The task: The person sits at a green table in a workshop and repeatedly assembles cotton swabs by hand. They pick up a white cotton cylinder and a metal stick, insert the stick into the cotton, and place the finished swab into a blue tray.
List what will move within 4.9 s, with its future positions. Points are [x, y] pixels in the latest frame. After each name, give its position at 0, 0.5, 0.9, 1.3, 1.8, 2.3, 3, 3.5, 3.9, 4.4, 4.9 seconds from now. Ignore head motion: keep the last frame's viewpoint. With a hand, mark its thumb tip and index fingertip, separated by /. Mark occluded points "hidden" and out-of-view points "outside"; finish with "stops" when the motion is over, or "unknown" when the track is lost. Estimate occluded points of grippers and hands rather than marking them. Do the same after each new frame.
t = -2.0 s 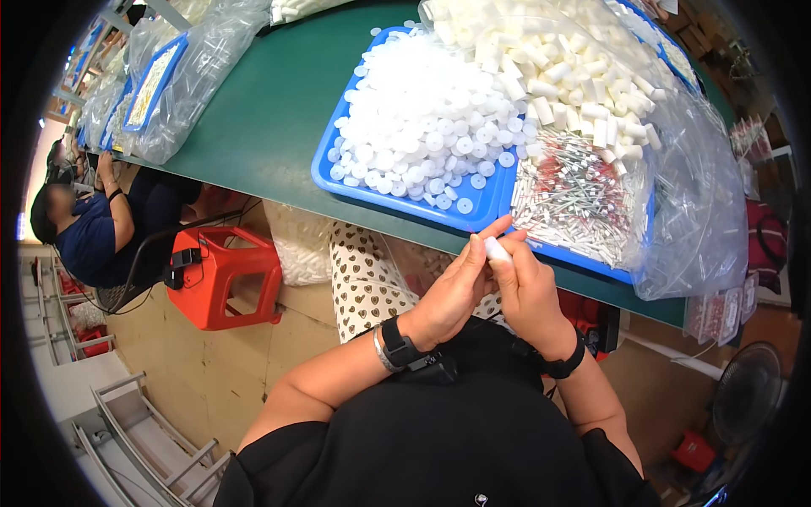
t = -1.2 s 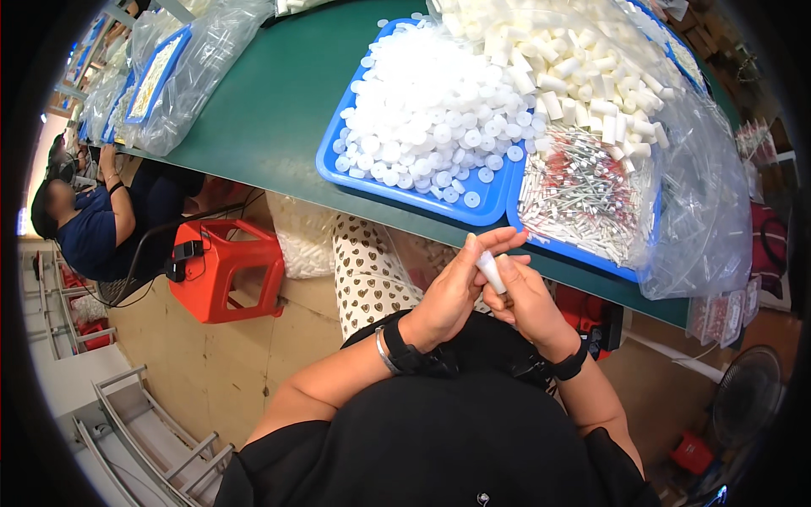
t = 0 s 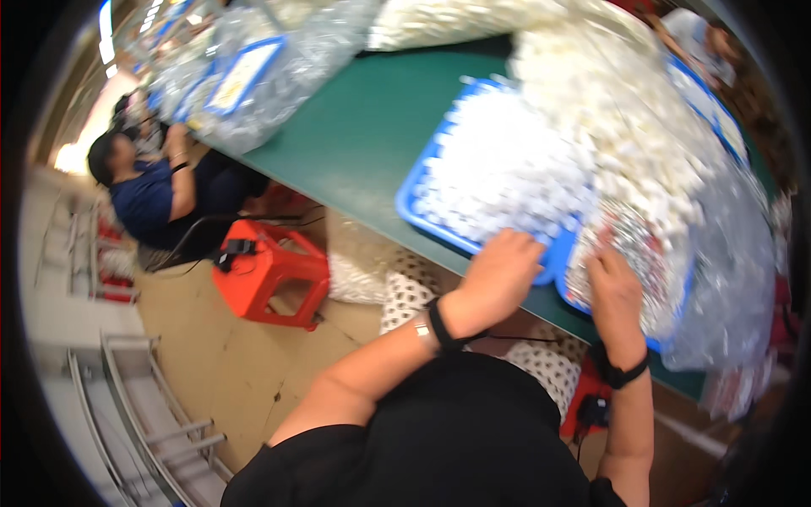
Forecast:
translucent white round cap: hidden hidden [563, 265] [545, 280] [545, 287] [558, 297] [550, 283] [548, 269] [548, 270] [560, 288] [553, 291]
thin metal stick with white end: hidden hidden hidden [561, 303] [559, 306] [565, 303] [563, 304] [566, 286] [565, 285] [567, 295] [560, 300]
left hand: [537, 268]/[537, 258] [532, 260]/[535, 255] [565, 263]/[567, 255] [531, 259]/[558, 279] [536, 268]/[555, 284] [549, 290]/[566, 298] [539, 272]/[559, 282] [536, 262]/[554, 260] [537, 263]/[553, 263] [552, 285]/[569, 282] [549, 288]/[561, 285]
right hand: [600, 278]/[595, 265] [611, 273]/[618, 265] [608, 292]/[616, 291] [569, 316]/[573, 314] [568, 319]/[571, 321] [568, 312]/[571, 312] [578, 274]/[580, 271] [579, 304]/[579, 299] [585, 305]/[585, 301] [581, 296]/[570, 301] [560, 312]/[565, 302]

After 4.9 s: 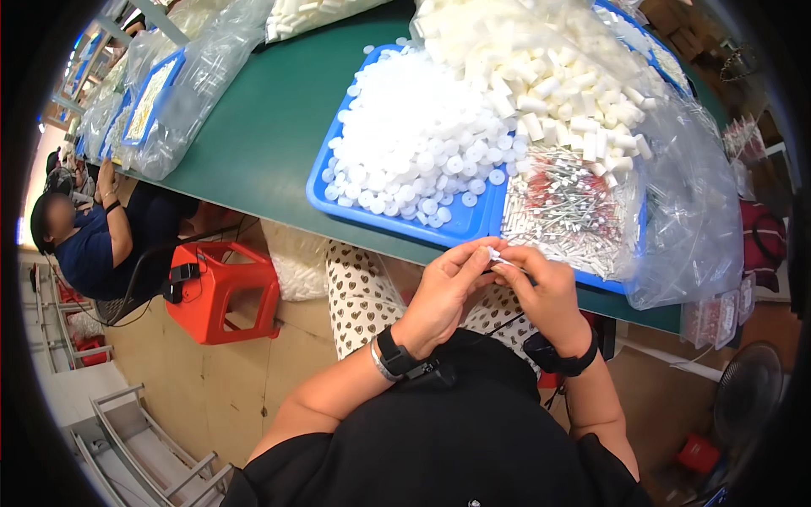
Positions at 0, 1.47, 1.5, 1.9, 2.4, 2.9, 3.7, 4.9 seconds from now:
translucent white round cap: [489, 251] [526, 252] [523, 254] [499, 267] [502, 280] [481, 276] [476, 265] [479, 277]
thin metal stick with white end: [499, 259] [540, 280] [538, 281] [511, 292] [518, 308] [514, 303] [516, 281] hidden
white cotton cylinder: hidden [551, 259] [546, 262] [517, 285] [508, 300] [498, 289] [497, 275] [496, 283]
left hand: [483, 248]/[499, 242] [515, 247]/[538, 244] [517, 250]/[539, 247] [489, 260]/[511, 261] [499, 271]/[514, 267] [500, 282]/[498, 278] [493, 257]/[499, 265] [480, 257]/[511, 245]
right hand: [502, 271]/[505, 260] [568, 253]/[556, 237] [559, 260]/[547, 244] [525, 282]/[511, 268] [518, 292]/[523, 286] [638, 221]/[636, 220] [604, 264]/[608, 244] [491, 292]/[495, 270]

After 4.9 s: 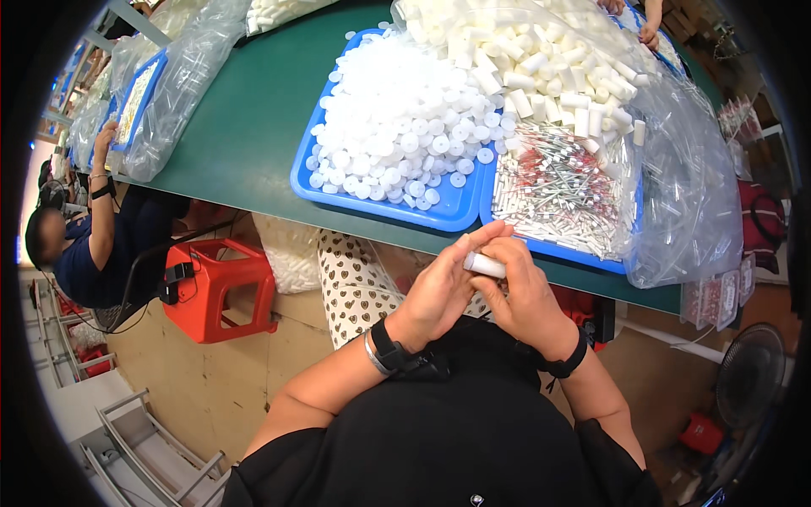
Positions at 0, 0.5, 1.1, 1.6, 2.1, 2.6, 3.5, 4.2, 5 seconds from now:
translucent white round cap: [470, 261] hidden hidden [448, 267] [444, 268] hidden hidden hidden hidden
white cotton cylinder: [488, 266] [467, 273] [460, 271] [465, 270] [456, 272] [456, 286] hidden hidden hidden
left hand: [470, 240]/[502, 226] [457, 246]/[486, 239] [450, 244]/[483, 230] [448, 246]/[483, 233] [438, 240]/[479, 229] [435, 261]/[464, 254] [439, 199]/[443, 179] [454, 189]/[454, 186] [476, 209]/[492, 194]
right hand: [483, 276]/[486, 253] [466, 275]/[472, 262] [462, 278]/[462, 257] [467, 281]/[469, 258] [464, 281]/[465, 262] [445, 296]/[450, 286] [544, 218]/[538, 206] [551, 204]/[554, 191] [538, 228]/[543, 220]

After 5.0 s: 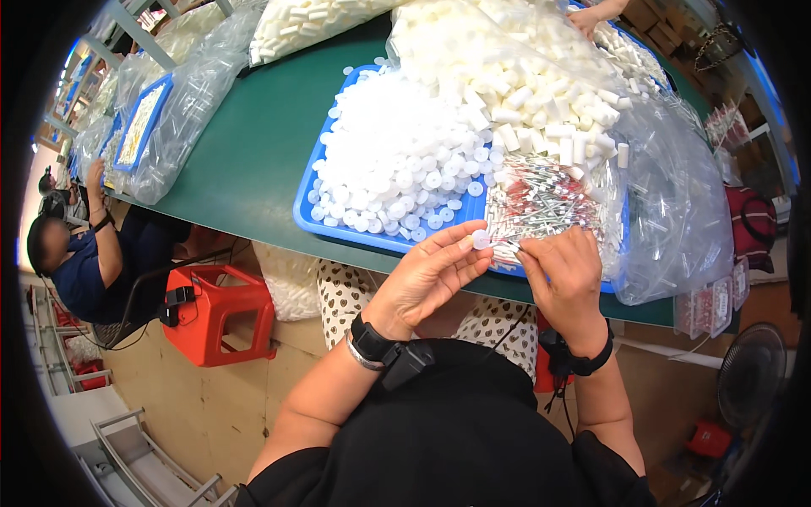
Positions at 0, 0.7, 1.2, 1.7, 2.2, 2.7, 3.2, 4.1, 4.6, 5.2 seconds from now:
translucent white round cap: [480, 238] [491, 257] [471, 254] [474, 254] [470, 246] [472, 249] [473, 248] [471, 257] [502, 271] [497, 292]
thin metal stick with white end: [509, 246] [498, 261] [488, 271] [495, 270] [494, 261] [495, 260] [494, 261] [487, 271] [516, 293] [508, 315]
white cotton cylinder: hidden hidden hidden hidden hidden hidden hidden [594, 189] [527, 280] [500, 313]
left hand: [467, 240]/[482, 224] [483, 262]/[497, 251] [459, 251]/[474, 246] [463, 252]/[479, 246] [459, 244]/[475, 237] [459, 245]/[474, 237] [465, 250]/[480, 235] [460, 250]/[480, 247] [497, 270]/[514, 262] [491, 287]/[506, 287]
right hand: [526, 255]/[530, 247] [503, 269]/[505, 270] [509, 276]/[509, 274] [553, 266]/[552, 266] [541, 273]/[542, 269] [522, 276]/[527, 270] [514, 271]/[516, 265] [601, 197]/[603, 186] [539, 280]/[519, 264] [509, 308]/[510, 295]

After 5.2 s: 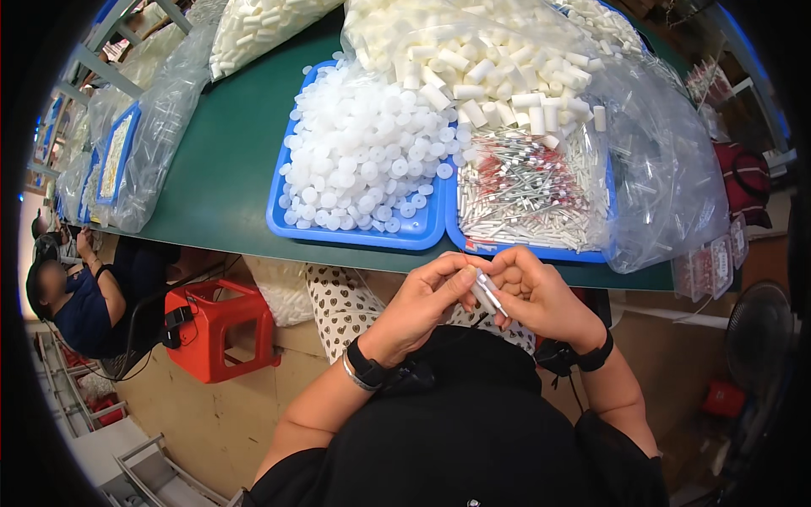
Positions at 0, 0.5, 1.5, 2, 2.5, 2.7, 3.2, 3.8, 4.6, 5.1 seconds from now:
translucent white round cap: [479, 275] [476, 274] [456, 269] [432, 261] [437, 272] [454, 284] [451, 275] [437, 277] [426, 296] [423, 309]
thin metal stick with white end: [493, 298] [494, 293] [497, 283] [479, 268] hidden hidden hidden hidden hidden hidden
white cotton cylinder: [484, 297] [488, 292] [481, 279] [459, 266] [459, 268] [472, 286] [469, 275] [450, 282] [437, 301] [435, 319]
clear plastic tube: hidden hidden hidden [496, 267] [481, 267] [484, 289] [476, 276] [454, 284] [441, 304] [439, 323]
left hand: [471, 271]/[489, 269] [483, 291]/[488, 256] [471, 261]/[488, 268] [451, 250]/[459, 252] [459, 265]/[462, 258] [480, 294]/[488, 256] [447, 258]/[477, 237] [427, 256]/[466, 245] [409, 285]/[448, 267] [410, 293]/[448, 279]
right hand: [493, 291]/[493, 277] [502, 289]/[503, 276] [570, 138]/[582, 141] [504, 276]/[501, 251] [477, 282]/[486, 260] [476, 298]/[482, 277] [460, 289]/[466, 263] [444, 289]/[451, 271] [429, 308]/[435, 293] [436, 305]/[427, 329]

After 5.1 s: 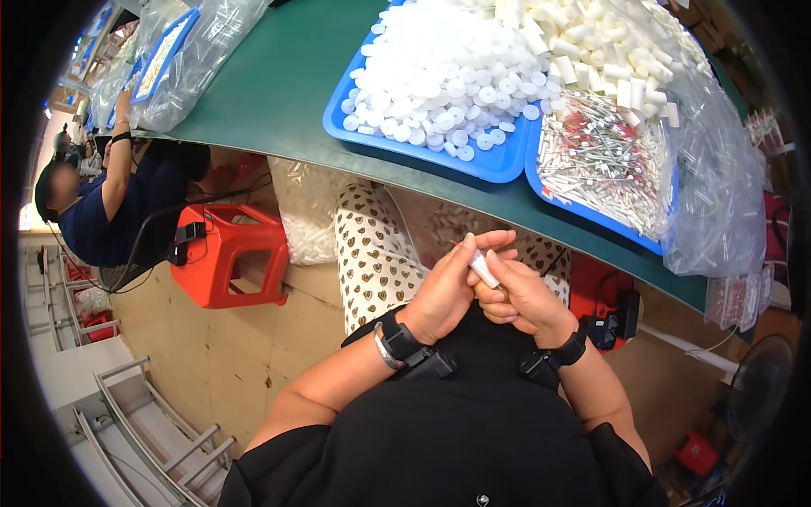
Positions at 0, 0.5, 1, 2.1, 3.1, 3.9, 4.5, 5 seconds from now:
translucent white round cap: hidden hidden hidden [505, 154] [516, 227] [505, 218] [493, 203] [480, 203]
thin metal stick with white end: hidden hidden hidden [550, 223] [526, 231] [525, 238] [521, 217] [514, 216]
left hand: [466, 234]/[506, 231] [464, 234]/[497, 229] [452, 234]/[461, 234] [494, 153]/[504, 142] [504, 224]/[517, 222] [491, 208]/[506, 214] [482, 197]/[495, 194] [469, 197]/[477, 191]
right hand: [491, 254]/[473, 281] [473, 269]/[481, 254] [477, 268]/[486, 240] [561, 231]/[571, 226] [532, 242]/[537, 241] [579, 186]/[573, 177] [559, 237]/[561, 228] [550, 245]/[559, 238]

